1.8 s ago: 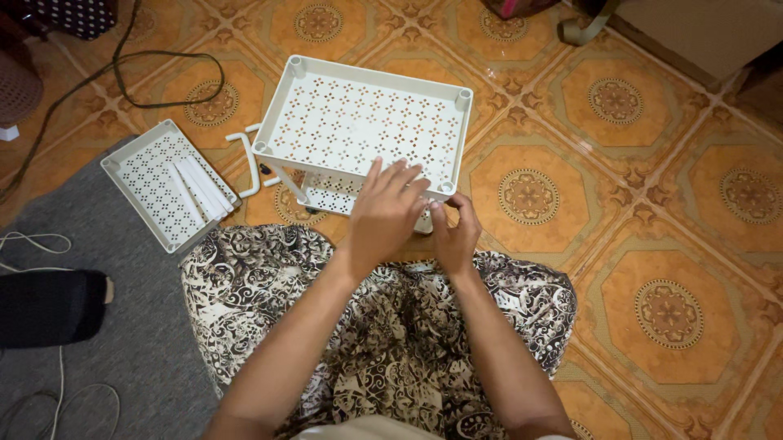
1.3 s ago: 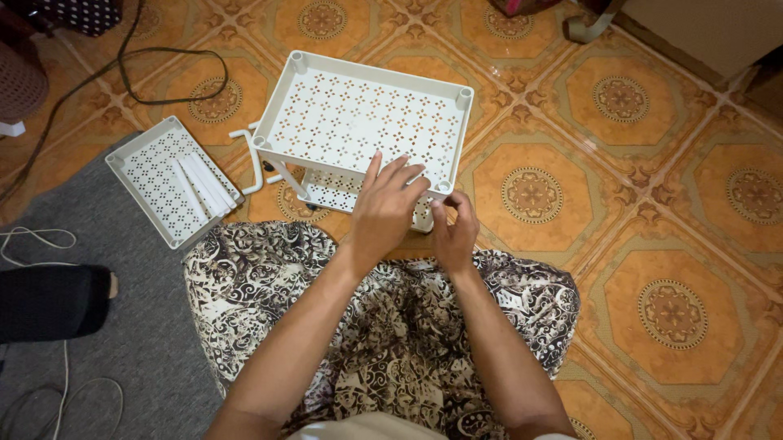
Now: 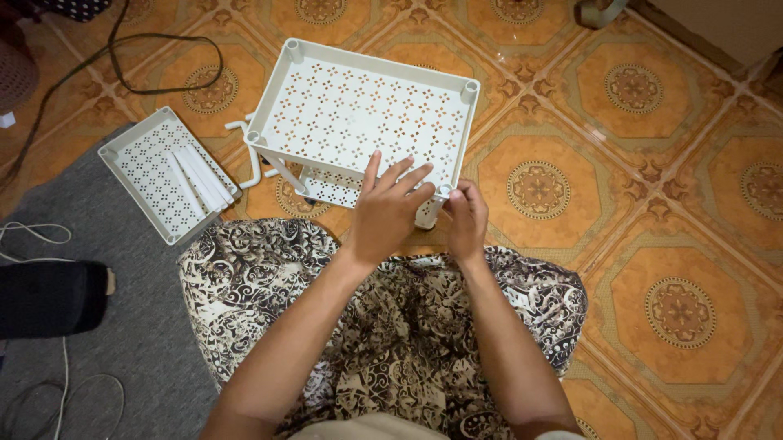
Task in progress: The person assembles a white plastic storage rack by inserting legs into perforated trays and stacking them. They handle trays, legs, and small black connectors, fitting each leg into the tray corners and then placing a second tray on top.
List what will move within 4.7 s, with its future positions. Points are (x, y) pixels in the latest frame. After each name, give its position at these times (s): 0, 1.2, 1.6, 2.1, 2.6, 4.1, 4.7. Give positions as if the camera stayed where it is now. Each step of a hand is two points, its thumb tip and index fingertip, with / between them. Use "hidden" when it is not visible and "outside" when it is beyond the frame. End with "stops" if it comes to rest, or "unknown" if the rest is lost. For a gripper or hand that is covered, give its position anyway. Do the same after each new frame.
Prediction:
white two-tier plastic rack: (363, 125) (436, 138) (431, 144) stops
white plastic tube leg: (212, 174) (212, 174) (212, 174) (212, 174) (212, 174) (198, 154) (311, 57)
left hand: (413, 195)/(429, 188) (330, 195)/(311, 158) (322, 221)/(283, 180) (193, 258)/(148, 234) (125, 244)/(87, 227) (141, 204)/(135, 192) (139, 152)/(142, 134)
right hand: (456, 191)/(445, 186) (532, 186)/(521, 183) (397, 216)/(432, 193) (208, 264)/(185, 239) (156, 223)/(144, 201) (160, 193)/(173, 191) (181, 146)/(183, 131)

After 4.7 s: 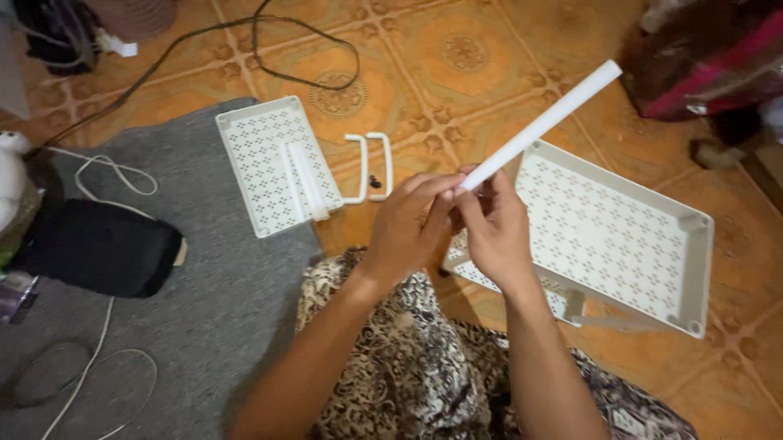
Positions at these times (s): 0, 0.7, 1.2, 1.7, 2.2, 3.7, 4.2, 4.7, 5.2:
white two-tier plastic rack: (599, 242) (595, 228) (595, 231) (596, 232) (598, 232) (594, 230) (577, 197) (563, 189) (568, 198)
white plastic tube leg: (536, 130) (586, 170) (575, 179) (561, 200) (558, 200) (552, 207) (602, 236) (656, 247) (703, 261)
left hand: (450, 192)/(458, 176) (509, 224)/(515, 217) (509, 227)/(513, 218) (505, 240)/(515, 221) (508, 237)/(515, 217) (485, 220)/(496, 205) (503, 205)/(513, 185) (515, 240)/(520, 231) (541, 283)/(553, 269)
right hand: (461, 191)/(464, 175) (536, 215)/(536, 201) (531, 220)/(533, 209) (522, 228)/(522, 216) (519, 229)/(527, 212) (509, 245)/(516, 233) (555, 277)/(559, 254) (596, 286)/(612, 252) (623, 300)/(657, 264)

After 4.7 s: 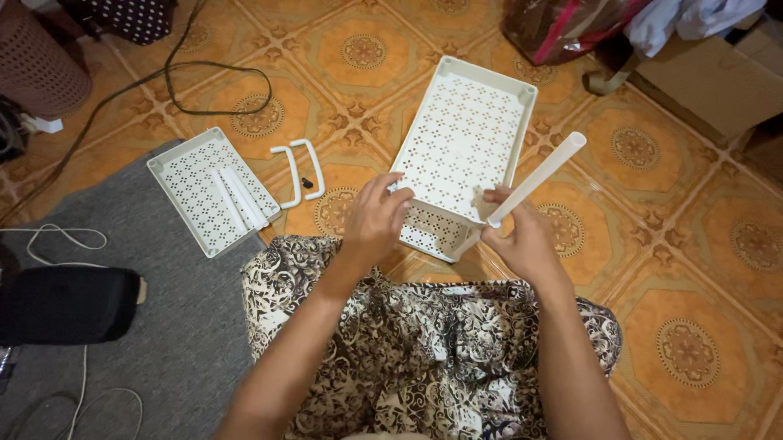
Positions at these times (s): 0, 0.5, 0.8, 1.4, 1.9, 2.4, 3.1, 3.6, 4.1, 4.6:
white two-tier plastic rack: (462, 153) (467, 160) (469, 163) (464, 175) (464, 175) (464, 175) (464, 175) (464, 175) (470, 158) (475, 158)
white plastic tube leg: (535, 181) (575, 183) (595, 178) (606, 192) stops
white plastic tube leg: (250, 197) (250, 197) (250, 197) (250, 197) (250, 197) (258, 209) (247, 169) (372, 124) (501, 156) (490, 168)
left hand: (407, 205)/(409, 196) (431, 236)/(441, 221) (442, 246)/(453, 229) (324, 254)/(310, 226) (206, 237)/(192, 223) (229, 237)/(224, 223) (212, 213)/(203, 201) (288, 194)/(293, 182) (429, 220)/(439, 199) (426, 224)/(441, 199)
right hand: (485, 227)/(492, 194) (514, 234)/(533, 195) (527, 231)/(562, 199) (347, 253)/(351, 234) (232, 224)/(230, 207) (234, 226)/(233, 208) (222, 207)/(223, 182) (312, 192)/(312, 183) (442, 208)/(447, 193) (447, 210)/(452, 198)

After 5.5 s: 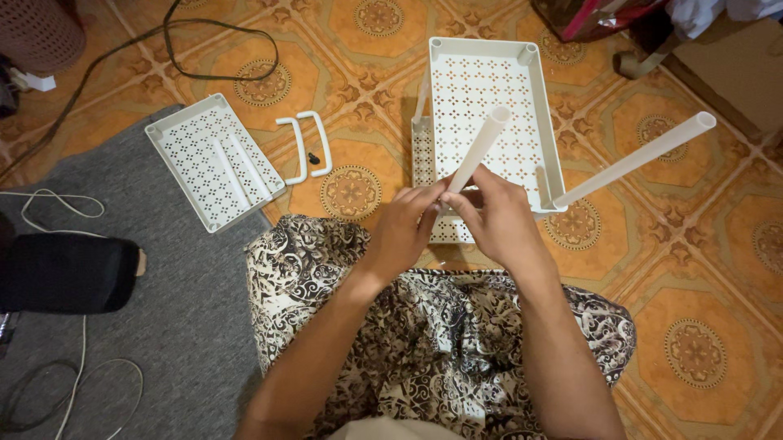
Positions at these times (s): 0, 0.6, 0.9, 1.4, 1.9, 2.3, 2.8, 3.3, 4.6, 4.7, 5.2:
white two-tier plastic rack: (486, 134) (493, 137) (493, 139) (488, 137) (472, 123) (473, 126) (472, 139) (466, 156) (461, 182) stops
white plastic tube leg: (475, 155) (475, 162) (473, 163) (472, 161) (475, 154) (486, 165) (593, 182) (637, 178) hidden hidden hidden
white plastic tube leg: (250, 166) (250, 166) (250, 166) (250, 166) (250, 166) (250, 166) (250, 166) (250, 166) (250, 166) (250, 166) (257, 186)
left hand: (437, 207)/(444, 182) (439, 207)/(449, 182) (443, 219)/(446, 184) (443, 219)/(444, 195) (446, 213)/(443, 187) (439, 205)/(442, 173) (428, 172)/(434, 154) (429, 210)/(452, 193) (225, 210)/(207, 186) (208, 205)/(192, 186) (227, 205)/(221, 201)
right hand: (447, 196)/(452, 179) (443, 196)/(451, 181) (443, 198)/(444, 181) (440, 199)/(450, 182) (440, 196)/(451, 178) (451, 210)/(460, 198) (530, 220)/(532, 203) (548, 214)/(588, 207) (240, 206)/(223, 166) (232, 198)/(216, 162) (238, 196)/(232, 181)

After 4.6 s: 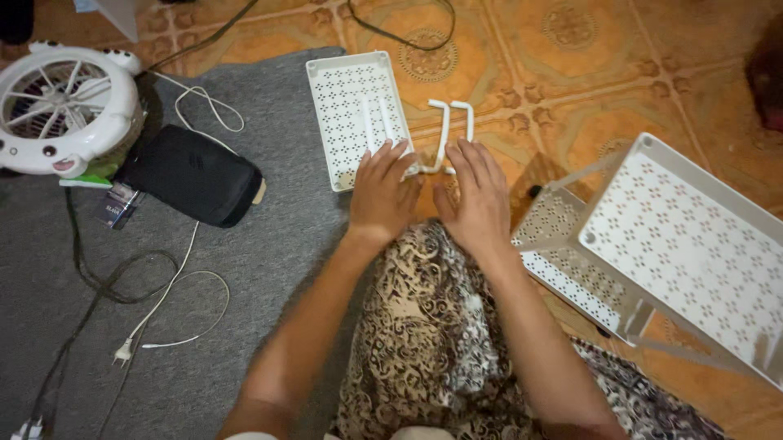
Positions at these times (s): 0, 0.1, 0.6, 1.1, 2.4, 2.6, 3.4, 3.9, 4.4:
white two-tier plastic rack: (667, 257) (667, 257) (667, 257) (667, 257) (692, 244) (693, 249) (693, 248) (690, 249) (686, 244)
white plastic tube leg: (388, 126) (388, 126) (395, 156) (393, 136) (656, 180) (654, 185) (610, 185) (591, 191) (585, 183)
left hand: (418, 184)/(414, 155) (399, 170)/(393, 146) (387, 168)/(381, 161) (394, 161)/(392, 162) (608, 227)/(616, 205) (603, 234)/(607, 211) (594, 232)/(606, 201) (590, 236)/(604, 206) (578, 228)/(596, 195)
right hand: (441, 189)/(452, 147) (430, 176)/(437, 137) (402, 165)/(400, 147) (401, 165)/(402, 137) (658, 198)/(657, 191) (662, 201)/(658, 196) (628, 206)/(634, 197) (615, 208)/(623, 198) (588, 226)/(608, 214)

